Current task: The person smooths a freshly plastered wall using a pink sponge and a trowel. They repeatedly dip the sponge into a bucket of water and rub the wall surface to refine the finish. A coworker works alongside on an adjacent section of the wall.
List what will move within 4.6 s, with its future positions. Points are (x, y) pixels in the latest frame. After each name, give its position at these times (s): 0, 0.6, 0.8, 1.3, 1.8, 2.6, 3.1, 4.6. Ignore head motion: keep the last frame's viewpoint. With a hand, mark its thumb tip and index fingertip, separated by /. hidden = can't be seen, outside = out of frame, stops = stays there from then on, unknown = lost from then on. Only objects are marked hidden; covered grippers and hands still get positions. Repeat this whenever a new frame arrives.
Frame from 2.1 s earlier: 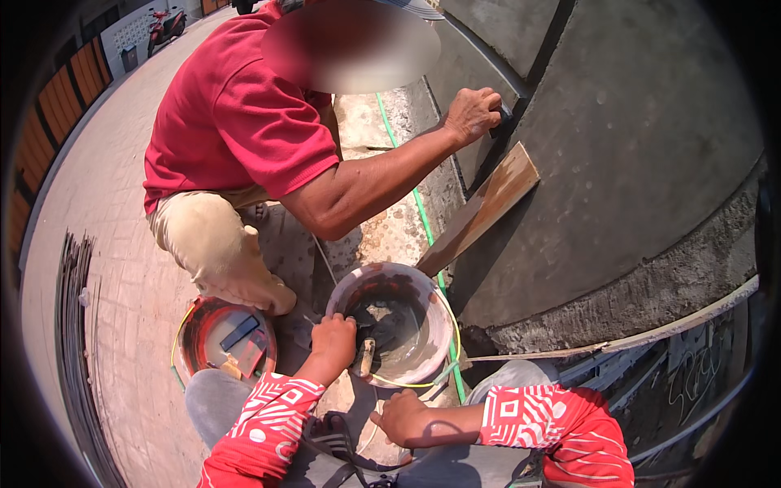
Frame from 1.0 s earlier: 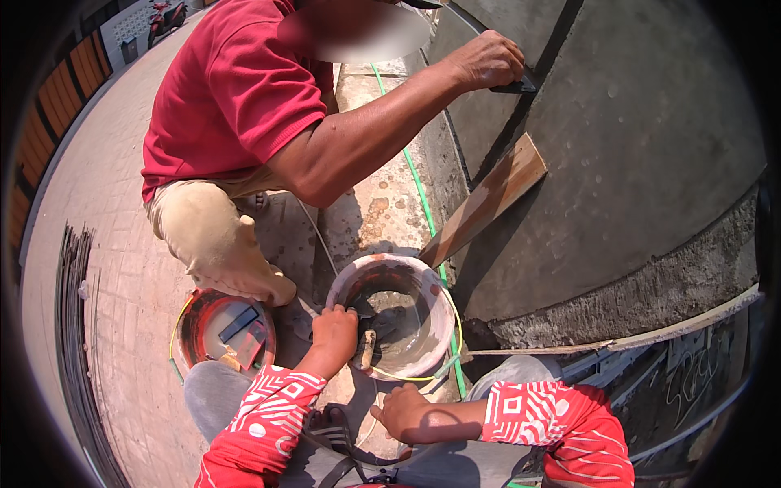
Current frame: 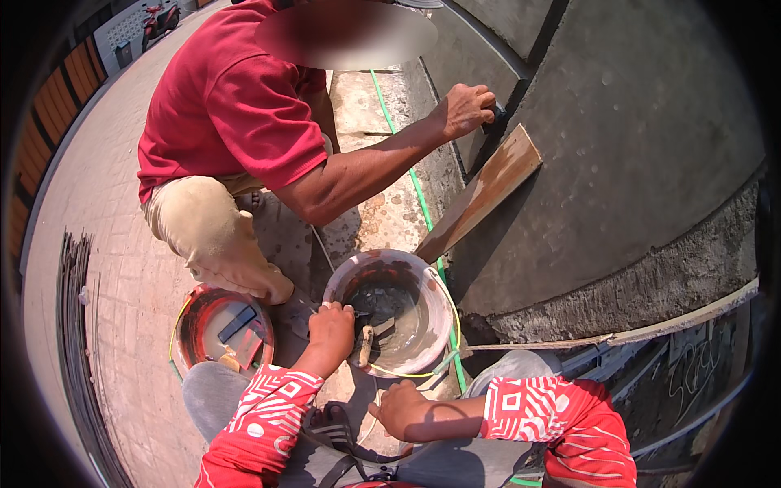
pale-rimmed mortar bucket: (387, 314) (387, 314) (387, 314) (387, 314) (387, 314) (390, 331) stops
left hand: (343, 325)/(343, 316) (342, 327)/(343, 316) (341, 327)/(343, 315) (342, 326)/(342, 316) (340, 294)/(319, 298) (367, 343)/(339, 359) (361, 305)/(336, 302) (349, 328)/(347, 316)
right hand: (388, 431)/(377, 407) (388, 431)/(378, 408) (392, 425)/(376, 409) (393, 434)/(377, 408) (391, 435)/(380, 411) (386, 436)/(377, 414) (392, 432)/(383, 407) (401, 423)/(386, 408)

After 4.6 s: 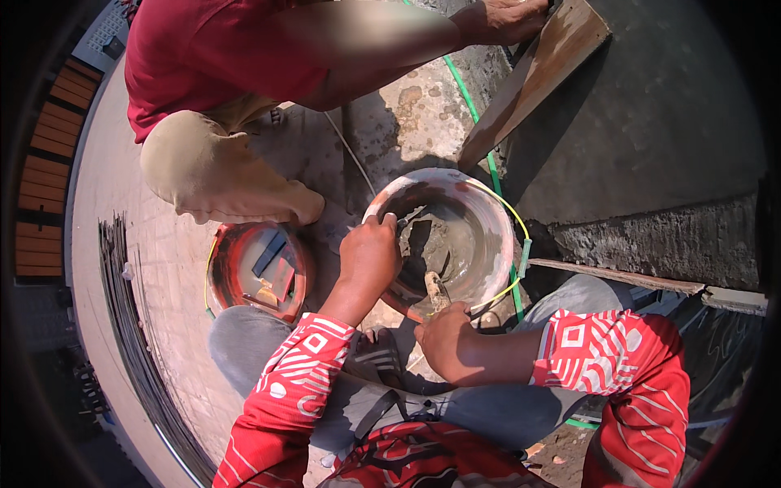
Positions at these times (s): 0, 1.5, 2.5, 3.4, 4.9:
small metal trowel: (404, 232) (424, 224) (427, 225) (425, 225) hidden
left hand: (389, 242)/(386, 228) (402, 251)/(401, 236) (405, 257)/(405, 238) (405, 259)/(402, 241) (399, 368)/(394, 346)
right hand: (449, 352)/(434, 333) (444, 351)/(440, 338) (445, 367)/(440, 340) (457, 359)/(438, 339) (545, 400)/(577, 386)

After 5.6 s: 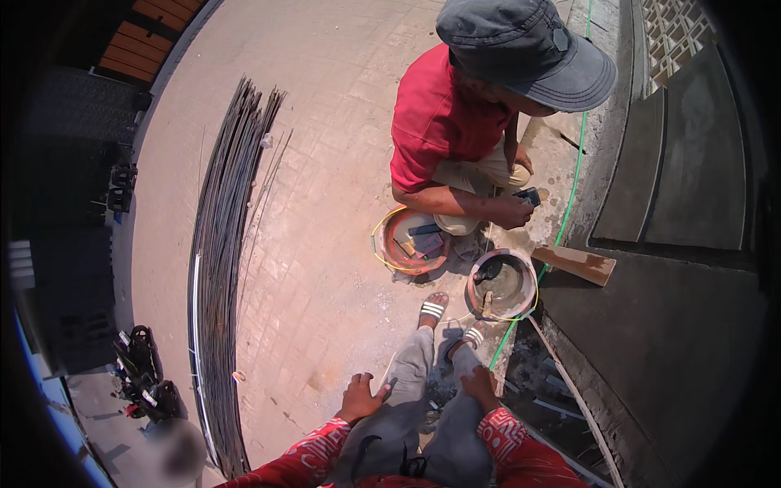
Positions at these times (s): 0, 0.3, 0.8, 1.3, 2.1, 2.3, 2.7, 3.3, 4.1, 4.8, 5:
pale-rimmed mortar bucket: (502, 285) (502, 285) (501, 283) (489, 303) (383, 294) (341, 249) (312, 127) outside (540, 33) (552, 38) (552, 38)
red water bucket with yellow handle: (415, 240) (415, 240) (414, 236) (346, 261) (186, 186) (202, 100) outside outside (580, 68) (557, 118) (557, 118)
left hand: (387, 388)/(370, 378) (356, 322)/(347, 321) (383, 236)/(381, 244) (340, 270)/(343, 270) (176, 178)/(174, 182) (184, 105)/(181, 108) outside outside (578, 62)/(579, 69) (537, 99)/(542, 108) (518, 31)/(519, 36)
right hand: (462, 373)/(475, 367) (505, 338)/(502, 342) (540, 304)/(535, 313) (531, 319)/(533, 321) (418, 330)/(416, 331) (372, 296)/(370, 300) (339, 179)/(337, 191) (374, 65)/(371, 77) (484, 80)/(472, 79) (442, 31)/(439, 43) outside/(431, 6)

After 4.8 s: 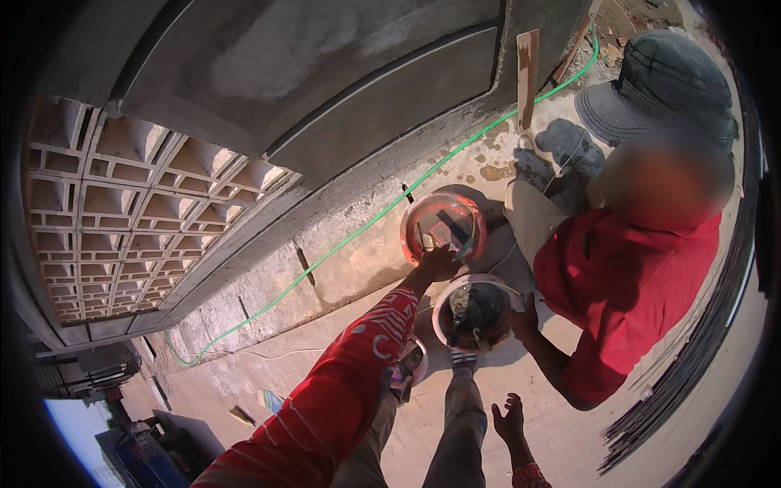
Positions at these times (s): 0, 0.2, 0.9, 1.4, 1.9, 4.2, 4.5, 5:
red water bucket with yellow handle: (444, 231) (444, 231) (444, 231) (444, 231) (439, 231) (421, 231) stops
pink sponge float: (441, 233) (441, 233) (441, 233) (441, 233) (441, 233) (441, 233) (441, 233) (496, 242)
left hand: (461, 264)/(454, 253) (422, 361)/(417, 354) (231, 391)/(239, 385) (208, 352)/(213, 348) (356, 219)/(355, 186) (368, 236)/(368, 222) (372, 251)/(375, 236) (368, 274)/(376, 260)
right hand: (492, 408)/(509, 395) (475, 453)/(487, 444) (301, 470)/(307, 469) (203, 443)/(215, 445) (456, 251)/(474, 263) (430, 263)/(440, 271) (459, 254)/(469, 251) (469, 249)/(481, 247)

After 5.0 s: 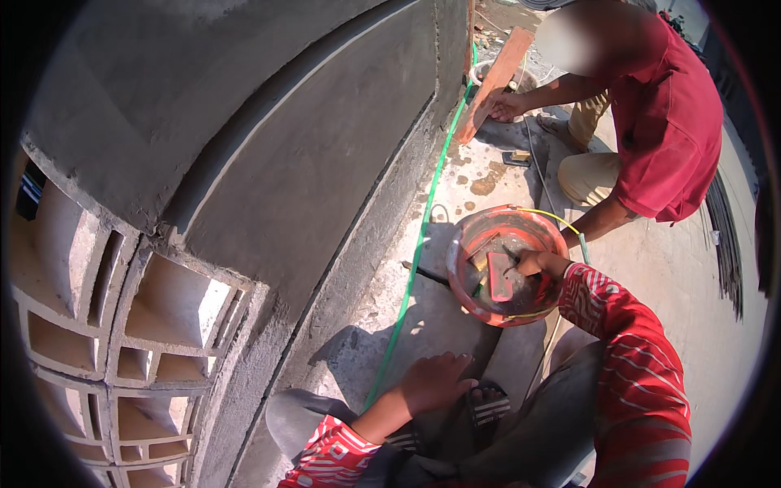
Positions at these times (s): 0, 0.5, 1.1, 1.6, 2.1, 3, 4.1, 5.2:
pink sponge float: (500, 276) (490, 289) (496, 280) (499, 271) (490, 286) (505, 272) (306, 196) (347, 188)
left hand: (465, 386)/(456, 364) (457, 384)/(454, 360) (456, 386)/(449, 365) (451, 384)/(444, 364) (452, 382)/(444, 366) (459, 384)/(455, 361) (296, 413)/(279, 404) (298, 412)/(292, 410)
right hand: (517, 276)/(523, 266) (475, 281)/(488, 278) (482, 297)/(488, 299) (496, 277)/(496, 280) (482, 278)/(499, 274) (512, 269)/(518, 266) (317, 201)/(324, 169) (345, 203)/(351, 180)

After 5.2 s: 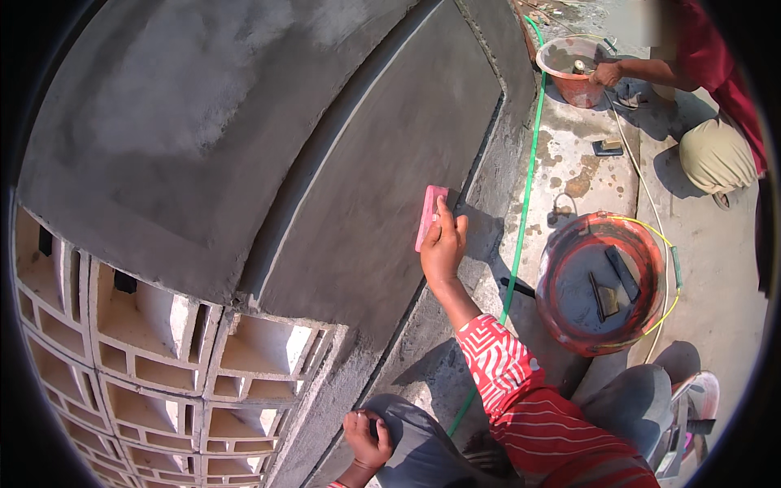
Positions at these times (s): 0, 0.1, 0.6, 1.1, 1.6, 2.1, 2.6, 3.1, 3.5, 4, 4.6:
pink sponge float: (431, 218) (393, 293) (405, 246) (432, 170) (595, 131) (573, 140) (482, 149) (402, 263) (391, 240) (397, 261) (401, 242)
left hand: (382, 424)/(376, 422) (381, 426)/(375, 424) (384, 428)/(379, 426) (386, 422)/(381, 421) (401, 418)/(395, 414) (395, 420)/(388, 420) (401, 424)/(393, 425) (395, 426)/(388, 427) (389, 423)/(383, 423) stops
right hand: (432, 233)/(434, 209) (408, 279)/(409, 255) (418, 242)/(418, 218) (434, 178)/(434, 154) (593, 120)/(587, 124) (580, 127)/(572, 136) (486, 138)/(468, 126) (406, 259)/(404, 238) (394, 258)/(385, 234) (396, 284)/(384, 260) (400, 262)/(390, 235)

